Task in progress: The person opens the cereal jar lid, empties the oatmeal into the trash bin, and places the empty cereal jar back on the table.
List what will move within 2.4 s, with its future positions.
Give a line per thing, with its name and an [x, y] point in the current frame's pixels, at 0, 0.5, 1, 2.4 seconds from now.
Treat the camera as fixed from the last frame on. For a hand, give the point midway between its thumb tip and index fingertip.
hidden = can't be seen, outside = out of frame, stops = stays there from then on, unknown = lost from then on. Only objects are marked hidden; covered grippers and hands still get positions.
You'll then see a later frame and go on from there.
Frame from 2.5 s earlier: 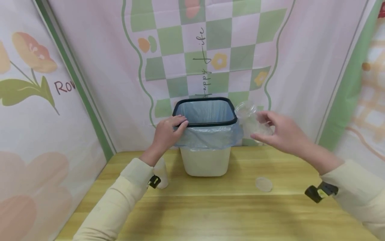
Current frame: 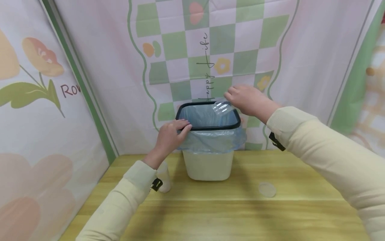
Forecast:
clear open plastic jar: [227, 104] [228, 104] [226, 105] [217, 100]
right hand: [242, 100] [240, 99] [234, 99] [220, 104]

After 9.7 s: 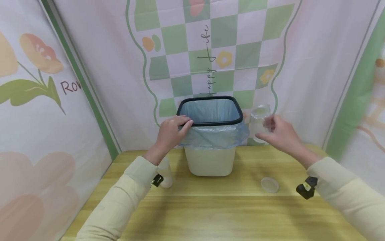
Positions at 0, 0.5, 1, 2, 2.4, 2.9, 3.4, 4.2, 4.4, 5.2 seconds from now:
clear open plastic jar: [260, 124] [260, 137] [257, 151] [255, 164] stops
left hand: [200, 122] [200, 121] [200, 122] [200, 121] [200, 121] [200, 121] [199, 120] [176, 128] [170, 134] [166, 161]
right hand: [268, 128] [266, 141] [262, 154] [261, 166] [262, 168] [262, 168] [262, 168] [262, 167] [263, 167] [269, 165]

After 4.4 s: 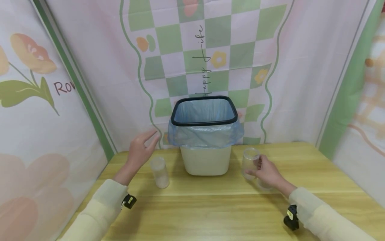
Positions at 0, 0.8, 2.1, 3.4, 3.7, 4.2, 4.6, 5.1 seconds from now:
clear lidded jar of oatmeal: [160, 173] [160, 173] [160, 172] [180, 189] [187, 194] [197, 199] [202, 202] [204, 204]
left hand: [165, 134] [162, 161] [171, 172] [191, 188] [198, 192] [209, 197] [213, 202] [215, 205]
right hand: [258, 165] [264, 163] [259, 181] [233, 187] [227, 188] [220, 191] stops

